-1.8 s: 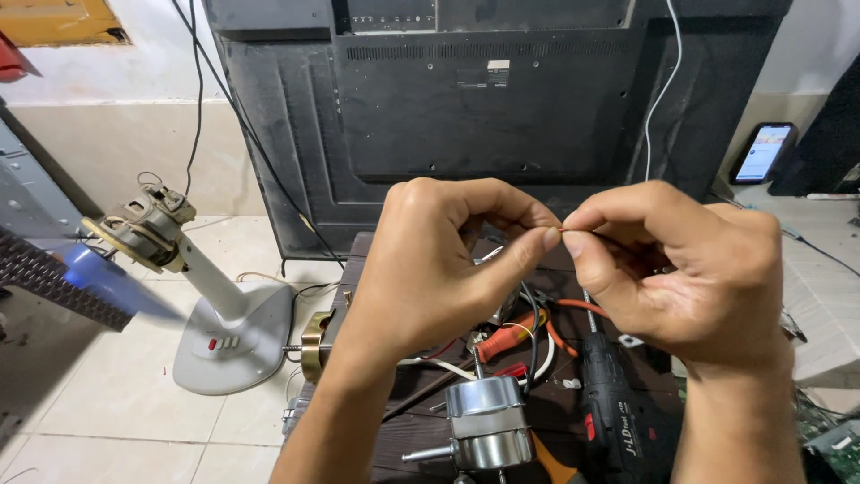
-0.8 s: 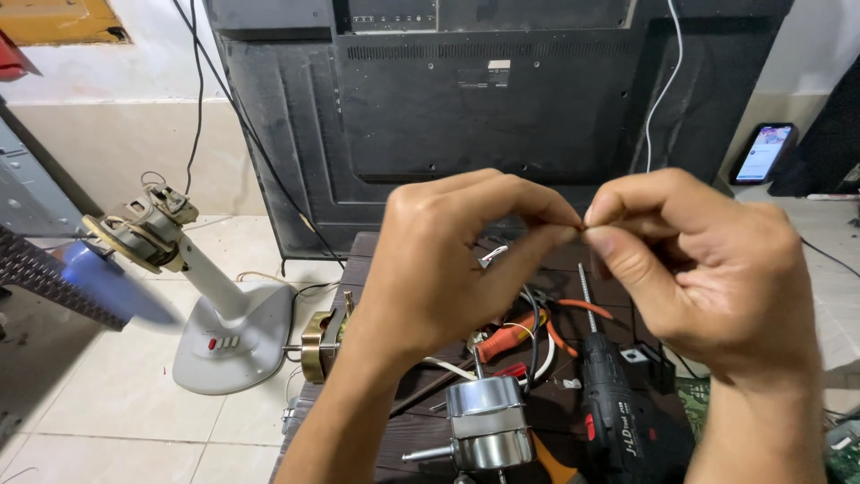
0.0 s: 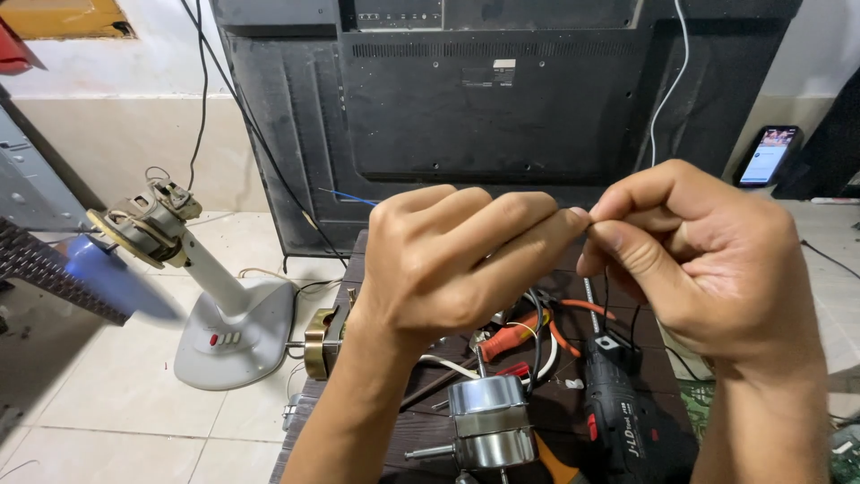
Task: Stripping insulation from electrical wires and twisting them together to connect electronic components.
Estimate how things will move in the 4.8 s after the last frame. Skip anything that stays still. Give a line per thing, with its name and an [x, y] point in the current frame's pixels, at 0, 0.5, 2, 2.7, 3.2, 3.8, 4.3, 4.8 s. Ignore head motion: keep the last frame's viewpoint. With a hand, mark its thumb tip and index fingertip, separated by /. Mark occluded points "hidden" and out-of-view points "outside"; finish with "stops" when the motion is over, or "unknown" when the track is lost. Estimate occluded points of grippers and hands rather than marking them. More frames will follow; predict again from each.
black capacitor with black leads: [615, 350] [577, 365] [622, 260] [599, 225] [595, 219] [629, 249] [632, 238] [635, 246]
left hand: [563, 211]/[571, 216] [555, 222]/[557, 216] [518, 235]/[524, 224] [533, 209]/[537, 204] [526, 203]/[539, 182] [522, 212]/[525, 205] [530, 201]/[537, 187] [532, 193]/[538, 184]
right hand: [599, 235]/[599, 225] [595, 229]/[581, 184] [609, 186]/[566, 164] [570, 233]/[561, 222] [568, 221]/[565, 219] [567, 219]/[564, 208] [576, 204]/[577, 192] [575, 201]/[573, 198]

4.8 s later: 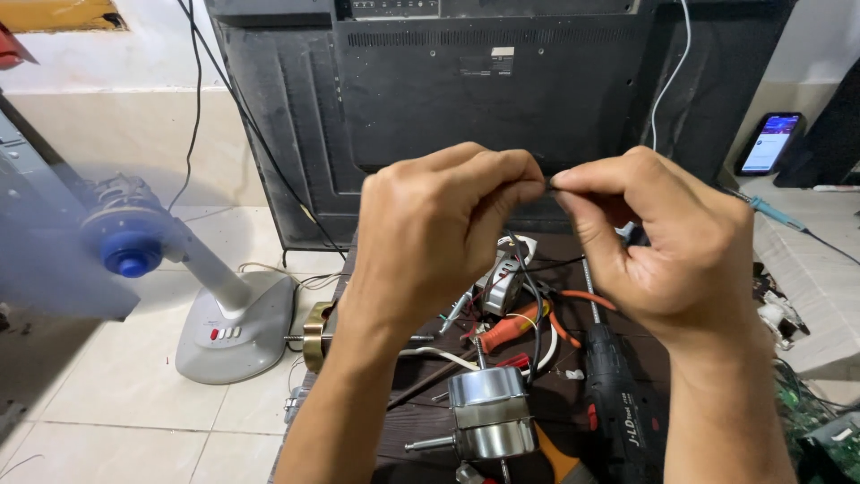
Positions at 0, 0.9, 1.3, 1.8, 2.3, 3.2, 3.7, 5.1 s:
black capacitor with black leads: [632, 235] [577, 173] [571, 181] [567, 189] [566, 185] [620, 204] [614, 189] [576, 180]
thin red wire: hidden hidden hidden hidden hidden hidden [516, 302] [487, 286]
left hand: [526, 183]/[533, 173] [544, 175]/[543, 158] [547, 185]/[552, 164] [535, 186]/[540, 175] [555, 196]/[548, 149] [527, 184]/[449, 22] [557, 190]/[563, 183] [546, 179]/[555, 178]
right hand: [571, 190]/[569, 188] [575, 179]/[593, 163] [571, 190]/[586, 171] [565, 188]/[582, 183] [573, 185]/[591, 180] [565, 212]/[576, 169] [580, 184]/[588, 172] [589, 190]/[588, 172]

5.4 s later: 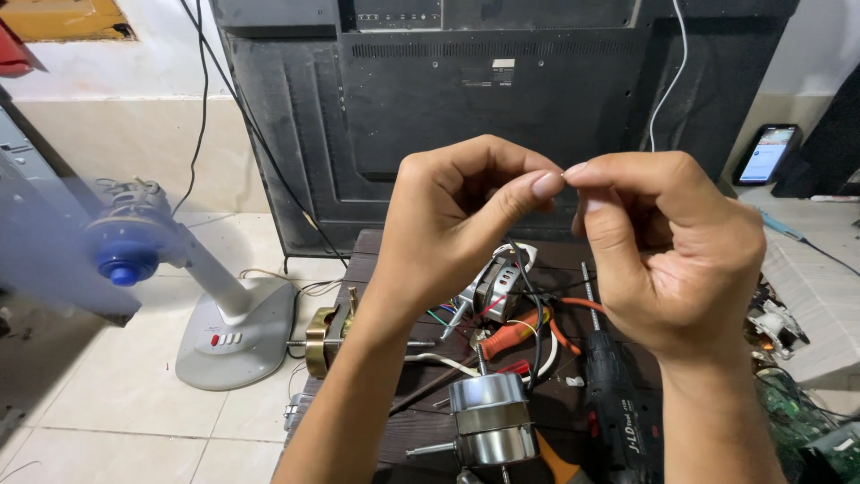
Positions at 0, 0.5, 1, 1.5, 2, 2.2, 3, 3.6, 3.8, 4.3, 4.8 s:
black capacitor with black leads: [578, 195] [648, 243] [647, 249] [635, 248] [638, 249] [631, 220] hidden hidden hidden [571, 322] [545, 277]
thin red wire: [497, 301] [468, 309] hidden hidden hidden hidden hidden hidden hidden hidden hidden
thin blue wire: hidden hidden hidden hidden hidden [366, 204] hidden hidden [477, 216] [481, 221] [476, 211]
left hand: [550, 185]/[555, 184] [566, 194]/[562, 181] [540, 196]/[551, 181] [536, 214]/[545, 204] [544, 215]/[547, 208] [543, 202]/[550, 191] [535, 208]/[548, 201] [525, 207]/[535, 196] [525, 215]/[534, 204] [532, 201]/[544, 196] [529, 196]/[531, 186]
right hand: [586, 191]/[585, 177] [584, 177]/[577, 177] [589, 183]/[596, 161] [556, 200]/[566, 191] [566, 197]/[573, 187] [579, 197]/[569, 192] [572, 195]/[565, 194] [559, 200]/[554, 195] [558, 204]/[555, 203] [568, 203]/[558, 203] [554, 191]/[552, 171]

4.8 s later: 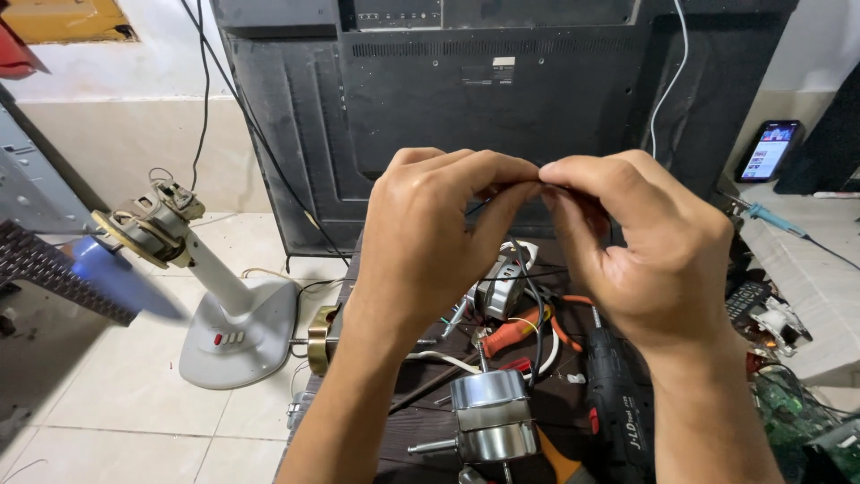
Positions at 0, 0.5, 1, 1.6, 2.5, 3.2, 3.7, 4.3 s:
black capacitor with black leads: [544, 273] [573, 287] [559, 280] [555, 311] [538, 339] [545, 269] [532, 292] [552, 292]
thin blue wire: [474, 207] [462, 225] [472, 227] hidden hidden hidden [437, 179] hidden
left hand: [527, 192]/[530, 182] [528, 197]/[536, 183] [527, 201]/[533, 183] [537, 213]/[539, 193] [533, 188]/[543, 196] [519, 233]/[524, 217] [491, 164]/[492, 154] [400, 389]/[379, 247]
right hand: [553, 187]/[551, 167] [562, 173]/[567, 171] [553, 181]/[560, 179] [554, 182]/[564, 183] [557, 201]/[540, 200] [550, 241]/[549, 205] [530, 330]/[501, 305] [538, 317]/[513, 283]

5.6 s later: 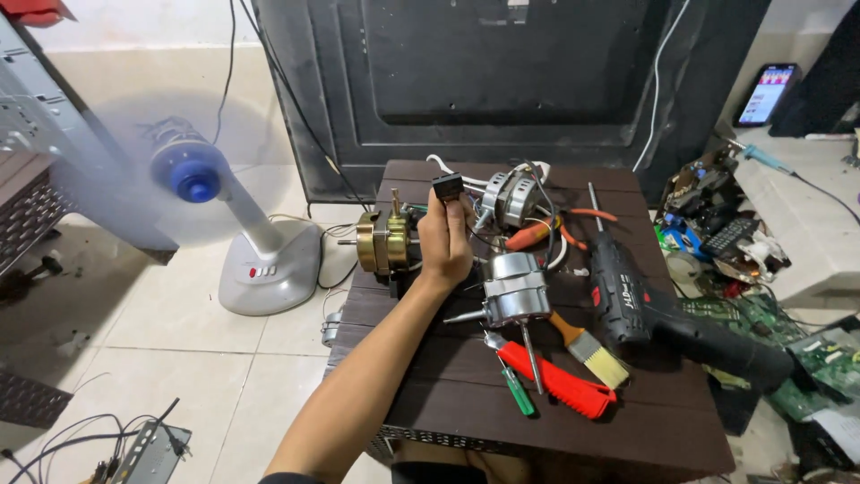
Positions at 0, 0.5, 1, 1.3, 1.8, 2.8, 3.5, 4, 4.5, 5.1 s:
black capacitor with black leads: [447, 186] [455, 182] [459, 185] [457, 180] [465, 186] [513, 213] [521, 228] stops
thin red wire: hidden hidden hidden hidden hidden hidden hidden hidden [524, 114] [537, 127]
thin blue wire: hidden hidden hidden hidden hidden hidden hidden hidden [497, 137] [518, 135]
left hand: [449, 195]/[469, 208] [461, 195]/[474, 204] [470, 201]/[478, 194] [476, 201]/[478, 175] [493, 206]/[451, 156] [518, 219]/[519, 194] [518, 238]/[494, 205] [520, 239]/[510, 225] [520, 233]/[518, 214] [518, 227]/[520, 209]

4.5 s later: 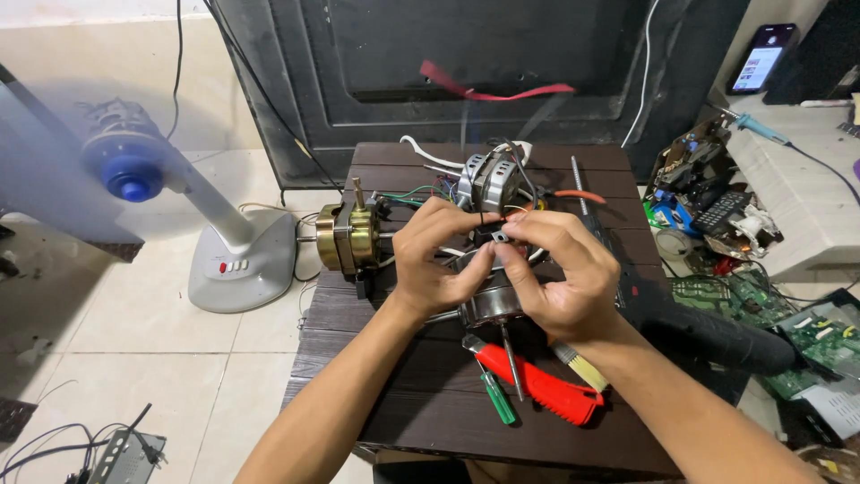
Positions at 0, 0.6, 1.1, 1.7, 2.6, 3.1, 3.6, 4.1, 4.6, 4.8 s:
black capacitor with black leads: [493, 233] [492, 229] [491, 224] [464, 200] [462, 194] [467, 199] [464, 204] [444, 209] [420, 211] [400, 212]
thin red wire: [497, 94] [514, 110] [539, 135] [468, 114] [437, 119] [468, 129] [457, 138] [453, 112] [413, 155] [391, 142]
thin blue wire: [466, 124] [491, 121] [499, 122] [421, 113] [419, 166] [417, 143] [410, 154] [445, 107] [411, 117] [418, 120]
orange-handled paintbrush: [580, 366] [580, 366] [580, 366] [539, 320] [655, 216] [554, 228] [597, 193] [552, 238] [512, 221] [512, 221]
silver fan motor with long shaft: [490, 296] [490, 296] [490, 296] [490, 296] [490, 296] [490, 296] [490, 296] [490, 296] [491, 278] [492, 282]
left hand: [498, 239]/[495, 217] [496, 232]/[497, 210] [490, 226]/[492, 207] [465, 215]/[462, 187] [466, 214]/[459, 179] [463, 220]/[463, 187] [463, 219]/[461, 186] [447, 218]/[451, 198] [433, 216]/[423, 200] [419, 196]/[401, 204]
right hand: [496, 237]/[502, 227] [507, 229]/[503, 227] [501, 228]/[501, 225] [544, 345]/[566, 330] [599, 244]/[632, 227] [532, 226]/[520, 227] [571, 206]/[554, 196] [547, 267]/[547, 245] [479, 312]/[478, 236] [475, 332]/[480, 236]

